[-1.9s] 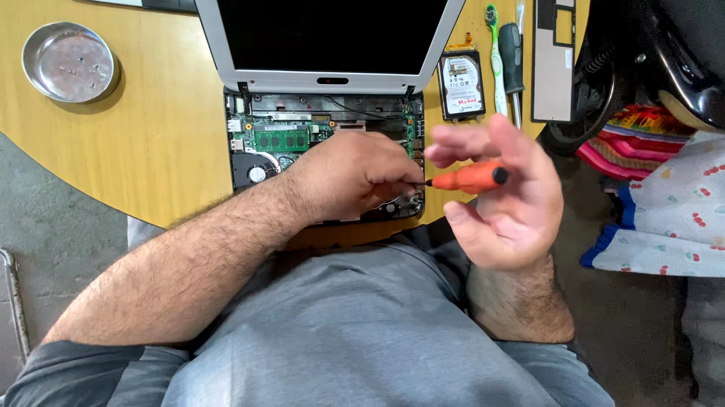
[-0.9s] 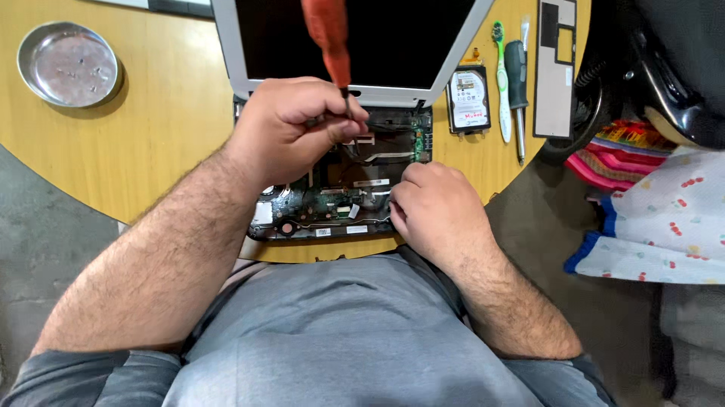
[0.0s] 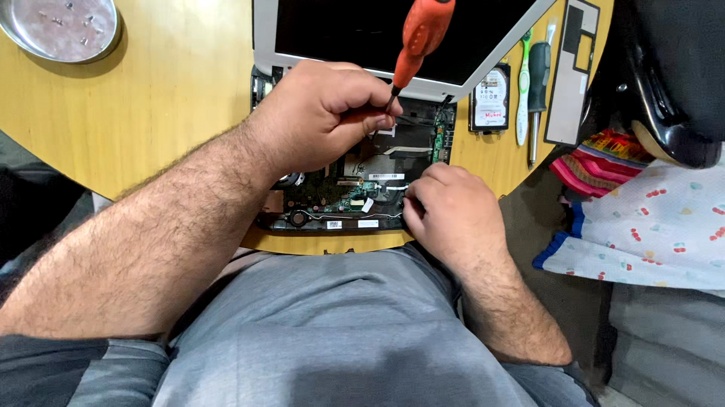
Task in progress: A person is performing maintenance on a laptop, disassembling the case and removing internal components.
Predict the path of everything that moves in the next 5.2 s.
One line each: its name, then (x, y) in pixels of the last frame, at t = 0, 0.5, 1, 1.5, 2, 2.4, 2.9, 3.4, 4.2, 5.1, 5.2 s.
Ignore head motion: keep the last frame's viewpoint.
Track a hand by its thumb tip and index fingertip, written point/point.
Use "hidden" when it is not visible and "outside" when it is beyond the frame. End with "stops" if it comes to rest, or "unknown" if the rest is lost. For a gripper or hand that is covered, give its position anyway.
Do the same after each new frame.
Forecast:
orange-handled screwdriver: (412, 54) (408, 57) (397, 55) (384, 60) (380, 57) (382, 58) (386, 56) (386, 55) (376, 59) (376, 66) (377, 66)
right hand: (405, 202)/(412, 197) (427, 204)/(425, 201) (407, 203)/(408, 187) (405, 198)/(410, 201) (407, 197)/(410, 193) (407, 195)/(410, 197) (410, 203)/(417, 205) (407, 200)/(411, 195) (405, 204)/(400, 198) (419, 205)/(406, 199) (423, 206)/(407, 196)

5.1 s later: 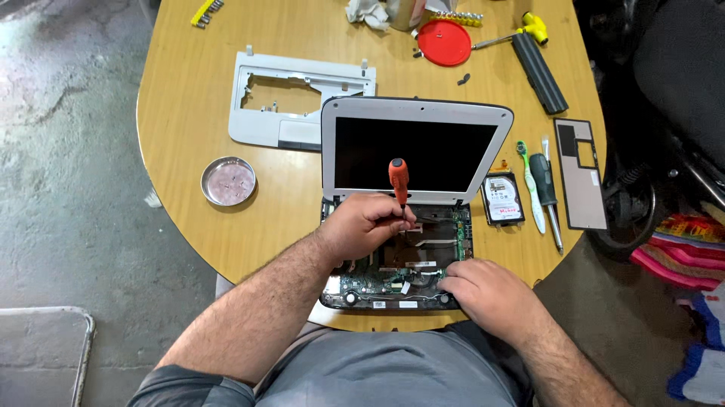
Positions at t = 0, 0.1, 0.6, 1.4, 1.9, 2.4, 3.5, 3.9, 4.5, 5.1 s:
orange-handled screwdriver: (400, 188) (400, 187) (393, 187) (382, 186) (380, 186) (388, 201) (566, 230) (559, 227) (556, 220) (558, 218)
opened white laptop: (406, 203) (406, 203) (406, 203) (406, 203) (406, 203) (406, 203) (406, 203) (402, 186) (398, 193) (403, 189)
left hand: (409, 226)/(413, 222) (410, 226)/(414, 221) (409, 227)/(399, 222) (405, 222)/(409, 219) (405, 218)/(407, 217) (406, 225)/(412, 222) (372, 191)/(367, 189) (328, 152)/(309, 120) (340, 132)/(329, 99) (439, 274)/(459, 259)
right hand: (457, 291)/(444, 285) (463, 292)/(445, 283) (450, 281)/(445, 272) (522, 226)/(527, 218) (507, 208)/(509, 200) (521, 218)/(524, 215) (580, 233)/(631, 221) (568, 226)/(611, 218) (560, 216)/(597, 196) (557, 217)/(600, 191)

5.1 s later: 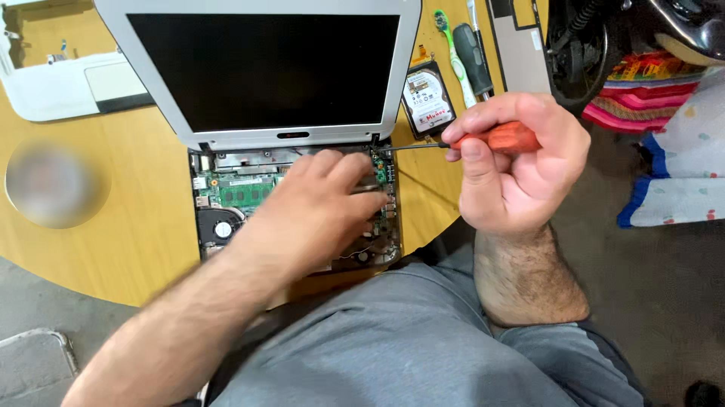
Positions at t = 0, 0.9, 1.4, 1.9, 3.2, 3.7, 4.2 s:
orange-handled screwdriver: (473, 142) (461, 140) (424, 105) (445, 100) (433, 103) (427, 98) (444, 107)
left hand: (364, 225)/(382, 203) (341, 180)/(344, 167) (339, 176)/(343, 165) (346, 185)/(345, 166) (353, 190)/(346, 168) stops
right hand: (475, 137)/(525, 91) (465, 136)/(512, 96) (464, 102)/(470, 56) (485, 100)/(499, 78) (484, 118)/(478, 62) (437, 96)/(454, 71) (494, 105)/(477, 64)

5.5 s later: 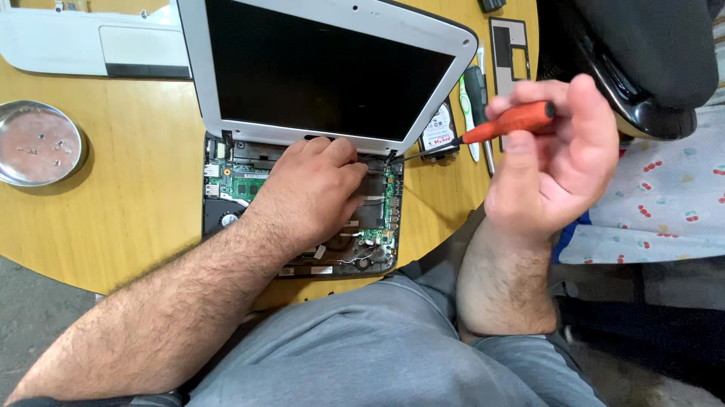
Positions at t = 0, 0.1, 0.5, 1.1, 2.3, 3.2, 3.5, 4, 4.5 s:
orange-handled screwdriver: (487, 130) (487, 135) (491, 136) (489, 135) (482, 149) (525, 203) (519, 204) (446, 228) (402, 243)
left hand: (360, 201)/(355, 177) (361, 201)/(357, 176) (361, 201)/(356, 180) (359, 200)/(354, 180) (360, 206)/(354, 179) (376, 211)/(377, 181) (376, 200)/(377, 186) (390, 216)/(399, 214) (392, 228)/(390, 230)
right hand: (509, 129)/(521, 104) (526, 140)/(529, 88) (533, 138)/(541, 105) (523, 138)/(527, 94) (466, 155)/(508, 117) (543, 206)/(645, 188) (536, 210)/(637, 192) (494, 281)/(550, 253) (386, 234)/(385, 221)

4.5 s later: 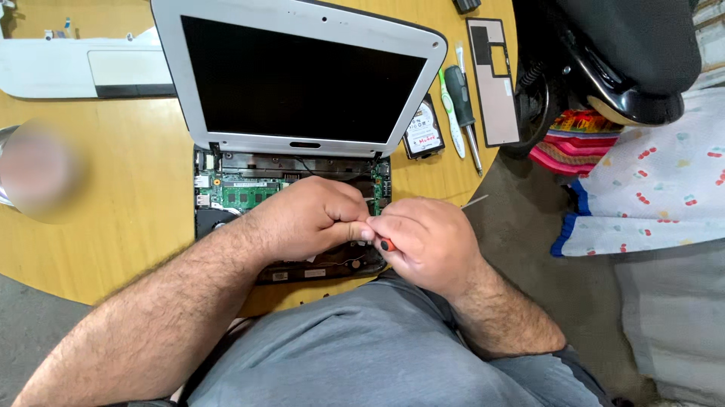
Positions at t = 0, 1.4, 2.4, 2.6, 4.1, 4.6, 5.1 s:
orange-handled screwdriver: (389, 243) (468, 221) (440, 334) (492, 268) (429, 201) stops
left hand: (378, 229)/(377, 231) (363, 207)/(365, 203) (353, 293)/(363, 260) (347, 292)/(339, 269) (368, 269)/(344, 235) (354, 231)/(340, 237) (364, 234)/(358, 233)
right hand: (372, 235)/(371, 223) (438, 215)/(444, 210) (451, 374)/(460, 379) (482, 332)/(497, 313) (393, 238)/(392, 214) (377, 247)/(380, 226) (377, 241)/(381, 225)

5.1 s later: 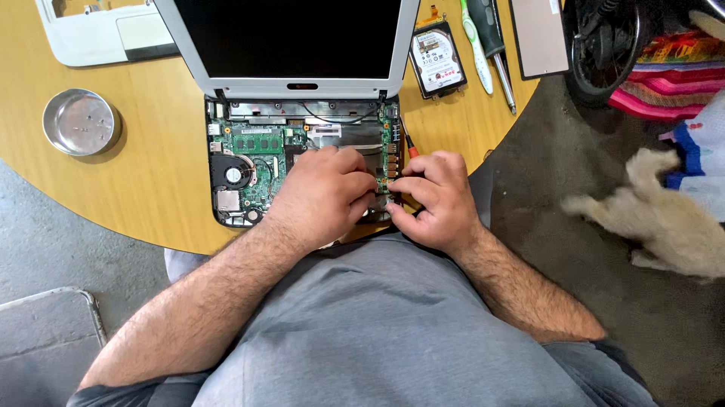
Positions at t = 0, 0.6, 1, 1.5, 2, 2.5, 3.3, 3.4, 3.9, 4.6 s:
narrow green port circuit board: (390, 153) (390, 153) (390, 153) (387, 150) (388, 152) (386, 153) (396, 170) (399, 170) (401, 187) (397, 172)
left hand: (371, 192)/(366, 191) (373, 205)/(368, 187) (375, 200)/(372, 176) (380, 192)/(365, 183) (383, 202)/(369, 190) (381, 209)/(370, 188) (397, 211)/(376, 198) (397, 214)/(377, 196) (388, 216)/(382, 203) (361, 223)/(358, 211)
right hand: (386, 203)/(391, 187) (387, 198)/(389, 177) (385, 194)/(391, 173) (386, 191)/(396, 169) (390, 197)/(392, 165) (395, 161)/(397, 132) (399, 146)/(399, 127) (409, 148)/(408, 133) (393, 205)/(407, 191) (406, 186)/(412, 167)

